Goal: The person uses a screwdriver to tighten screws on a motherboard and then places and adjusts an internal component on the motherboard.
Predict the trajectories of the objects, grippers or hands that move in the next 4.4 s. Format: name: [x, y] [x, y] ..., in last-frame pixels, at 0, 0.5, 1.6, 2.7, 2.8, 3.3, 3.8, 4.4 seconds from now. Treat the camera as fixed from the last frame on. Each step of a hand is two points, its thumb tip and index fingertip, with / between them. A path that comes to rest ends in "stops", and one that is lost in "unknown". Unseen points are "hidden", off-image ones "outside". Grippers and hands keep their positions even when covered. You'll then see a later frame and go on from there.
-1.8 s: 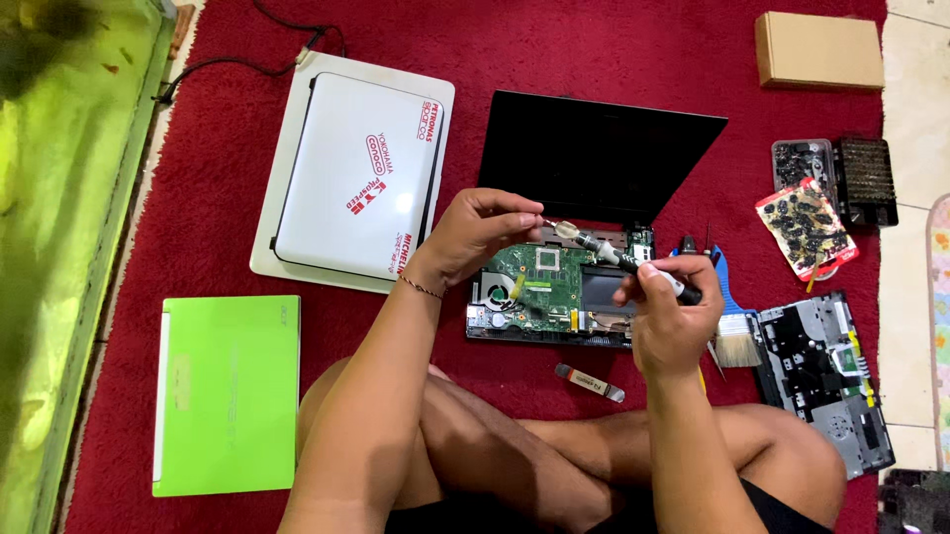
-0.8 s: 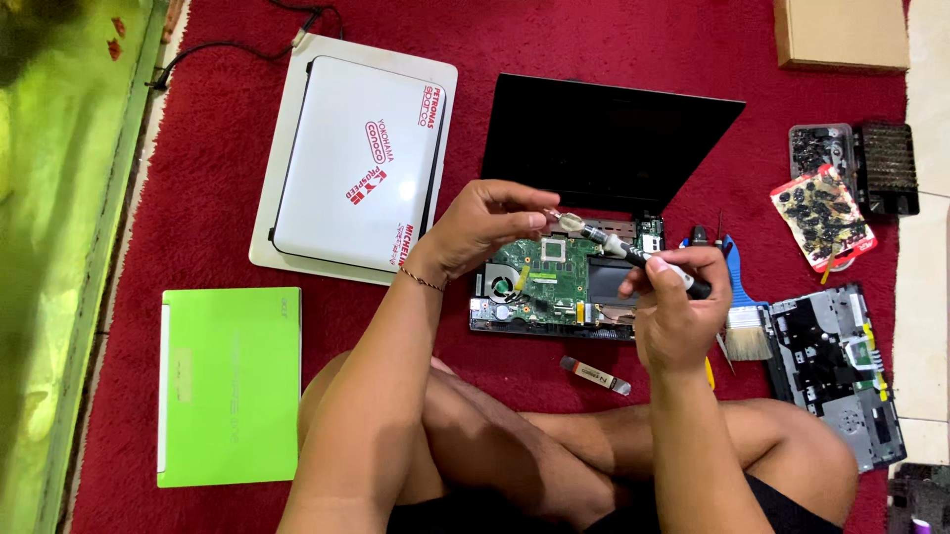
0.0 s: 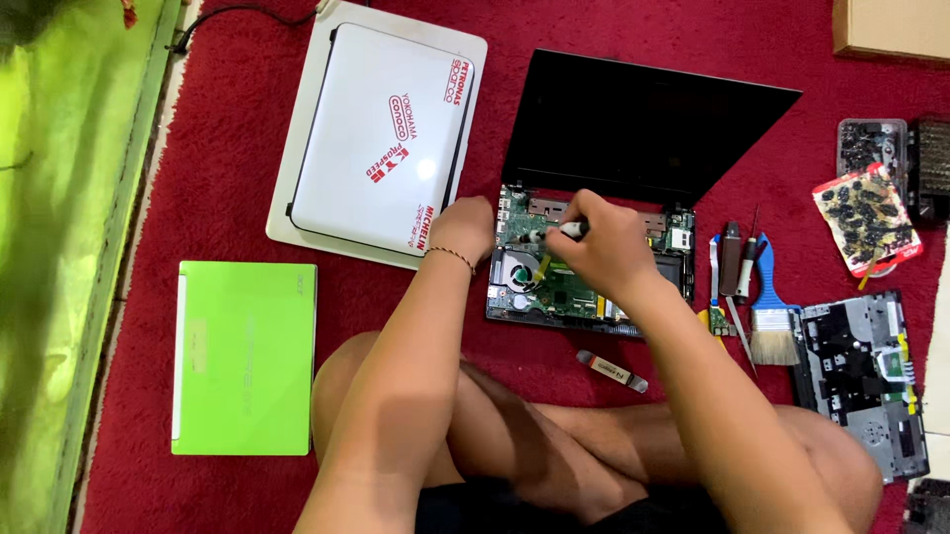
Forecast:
black and grey screwdriver: [561, 231] [544, 223] [533, 222] hidden hidden hidden hidden hidden
left hand: [482, 239]/[485, 222] [481, 225]/[486, 225] [481, 231]/[485, 230] [489, 256]/[490, 232] [500, 255]/[495, 223] [471, 236]/[477, 239] [473, 245]/[474, 248] [479, 212]/[461, 213]
right hand: [554, 236]/[567, 226] [534, 221]/[548, 218] [521, 224]/[535, 219] [496, 227]/[519, 216] [492, 227]/[508, 200] [499, 226]/[513, 200] [503, 223]/[515, 200] [504, 222]/[524, 212]

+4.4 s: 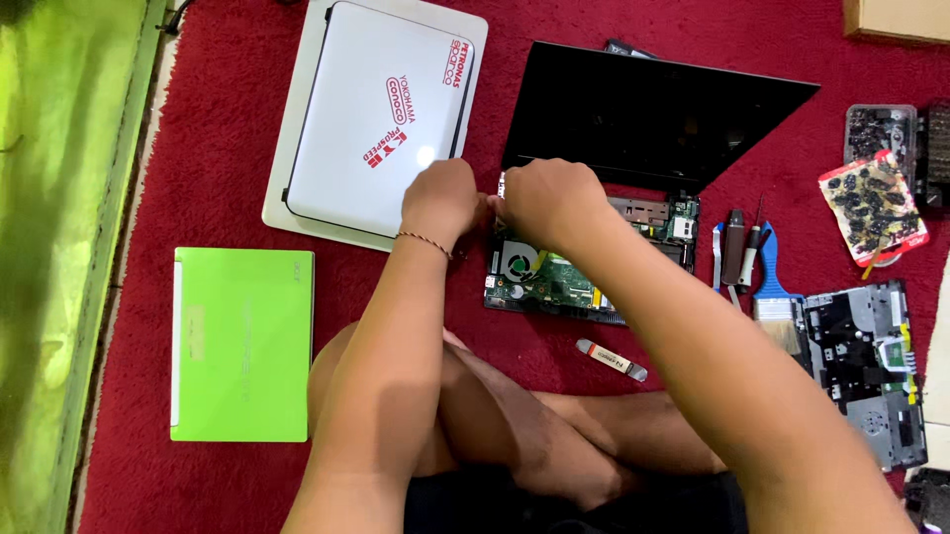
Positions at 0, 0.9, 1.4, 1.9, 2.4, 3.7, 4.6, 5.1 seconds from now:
black and grey screwdriver: hidden hidden [535, 197] [618, 247] [628, 255] [608, 265] [559, 278] hidden
left hand: [480, 196]/[461, 197] [473, 175]/[480, 178] [485, 187]/[495, 189] [539, 217]/[544, 214] [561, 229]/[568, 220] [543, 230]/[544, 227] [497, 278]/[491, 252] [489, 237]/[480, 223]
right hand: [504, 206]/[525, 196] [511, 222]/[517, 197] [520, 222]/[539, 213] [610, 251]/[628, 252] [637, 258]/[653, 258] [614, 266]/[634, 257] [548, 284]/[561, 275] [514, 279]/[536, 266]

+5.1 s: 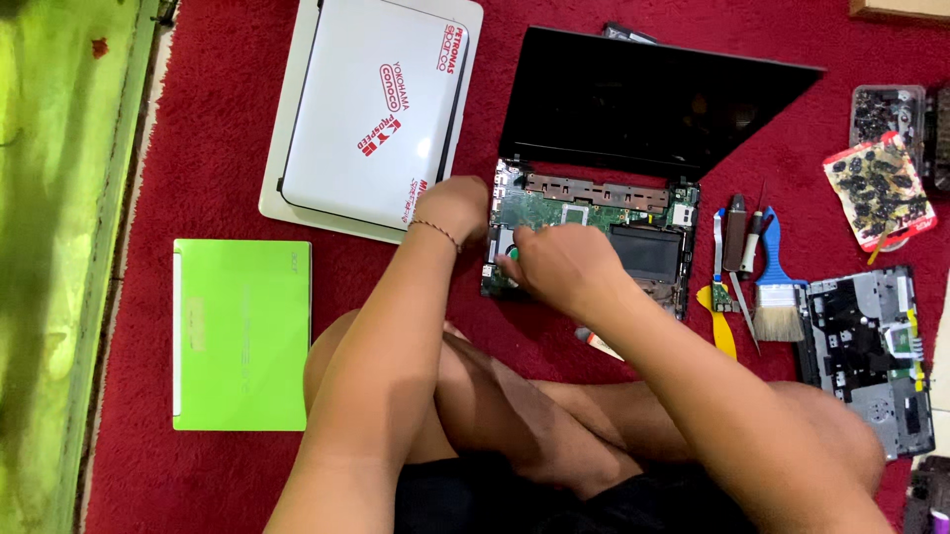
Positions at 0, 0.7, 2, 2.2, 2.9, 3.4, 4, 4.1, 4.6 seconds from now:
black and grey screwdriver: hidden hidden hidden hidden hidden [672, 263] [745, 248] [744, 245] [728, 247]
left hand: [483, 224]/[475, 211] [469, 213]/[467, 219] [502, 220]/[497, 219] [497, 225]/[495, 224] [510, 228]/[503, 228] [541, 251]/[531, 252] [621, 231]/[632, 225] [628, 223]/[638, 217] [631, 217]/[636, 210]
right hand: [507, 265]/[530, 253] [506, 273]/[525, 252] [509, 267]/[520, 240] [502, 273]/[512, 234] [508, 272]/[509, 265] [665, 272]/[685, 263] [744, 248]/[770, 247] [751, 244]/[775, 245] [730, 247]/[757, 248]

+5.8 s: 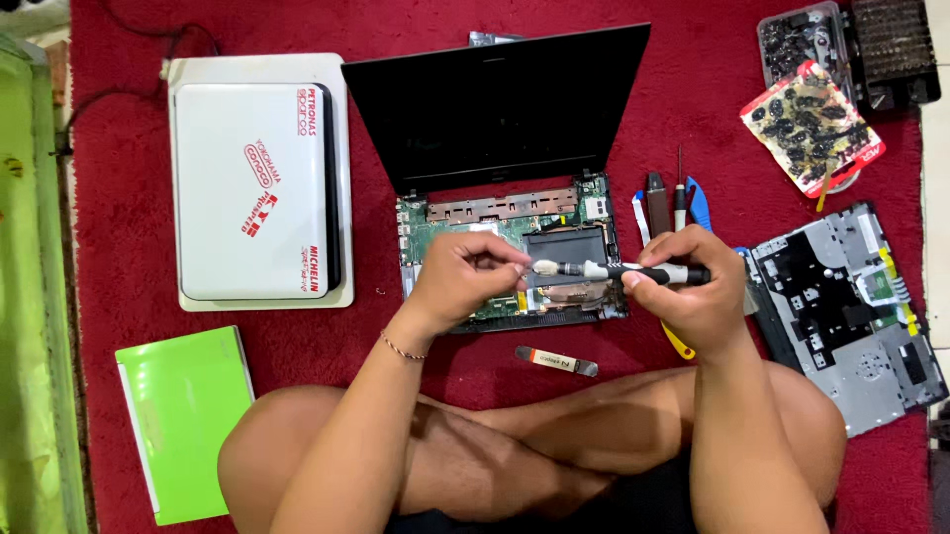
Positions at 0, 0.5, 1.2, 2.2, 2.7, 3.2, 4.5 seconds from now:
black and grey screwdriver: [617, 271] [628, 260] [623, 267] [606, 226] [563, 225] [566, 222] [593, 219]
left hand: [520, 271]/[526, 256] [525, 260]/[528, 242] [529, 266]/[528, 249] [532, 288]/[530, 254] [530, 281]/[527, 246] [530, 283]/[527, 242] [527, 281]/[526, 229]
right hand: [620, 269]/[646, 263] [632, 258]/[662, 255] [630, 268]/[659, 263] [606, 248]/[615, 203] [559, 243]/[567, 227] [557, 235]/[569, 232] [591, 214]/[600, 211]

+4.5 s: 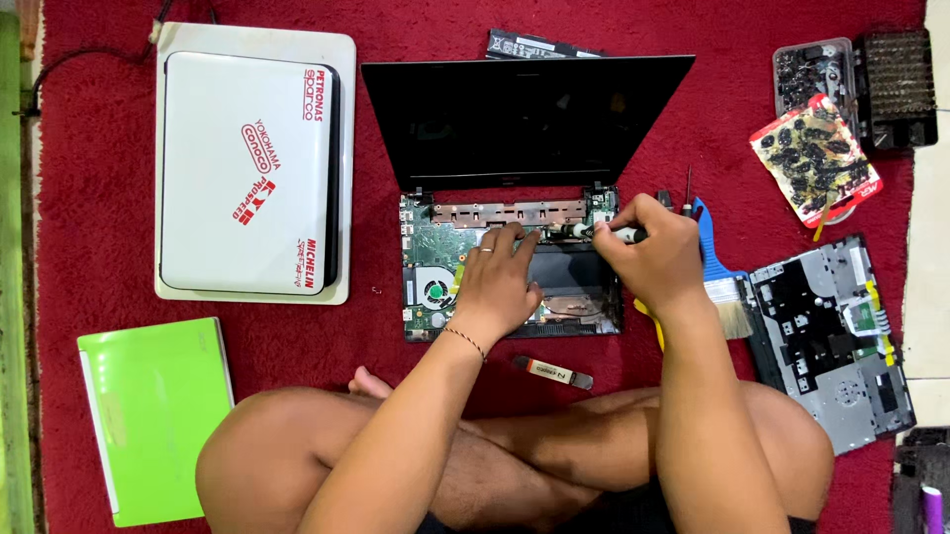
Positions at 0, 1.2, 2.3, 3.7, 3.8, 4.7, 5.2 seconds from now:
black and grey screwdriver: [606, 233] [581, 229] [566, 217] [559, 215] [566, 216] [594, 232] [568, 234]
right hand: [604, 228]/[614, 225] [576, 232]/[592, 209] [557, 219]/[580, 190] [557, 220]/[574, 195] [564, 227]/[583, 207] [573, 245]/[574, 234] [562, 245]/[564, 236]

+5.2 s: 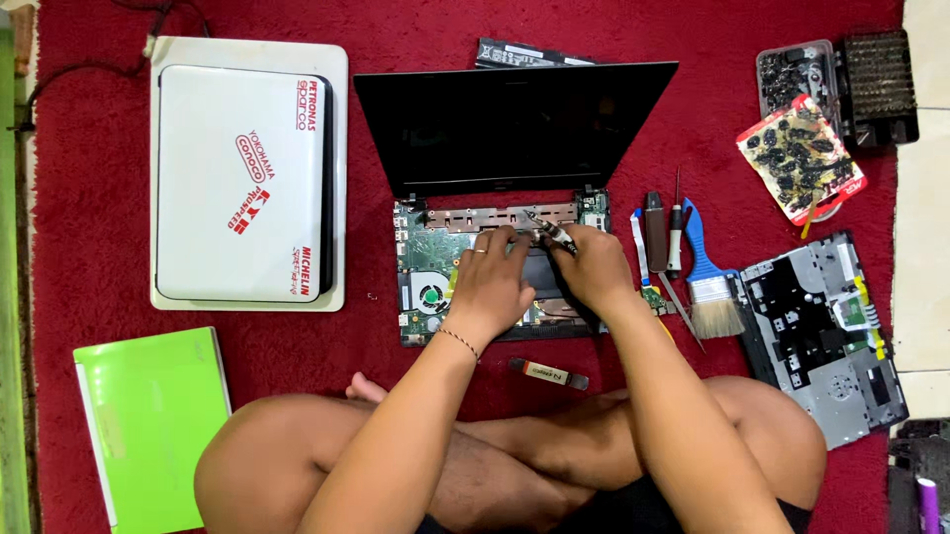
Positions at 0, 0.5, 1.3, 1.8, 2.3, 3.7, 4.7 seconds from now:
black and grey screwdriver: [561, 237] [558, 240] [565, 232] [575, 235] [569, 228] [496, 276] [635, 279]
left hand: [524, 288]/[530, 244] [523, 288]/[530, 243] [523, 286]/[524, 238] [523, 287]/[523, 240] [526, 287]/[522, 245] [388, 278]/[394, 280] [511, 248]/[512, 248]
right hand: [555, 248]/[557, 239] [553, 250]/[547, 233] [545, 243]/[548, 242] [544, 259]/[540, 246] [568, 252]/[565, 226] [510, 266]/[519, 269] [649, 274]/[684, 278]

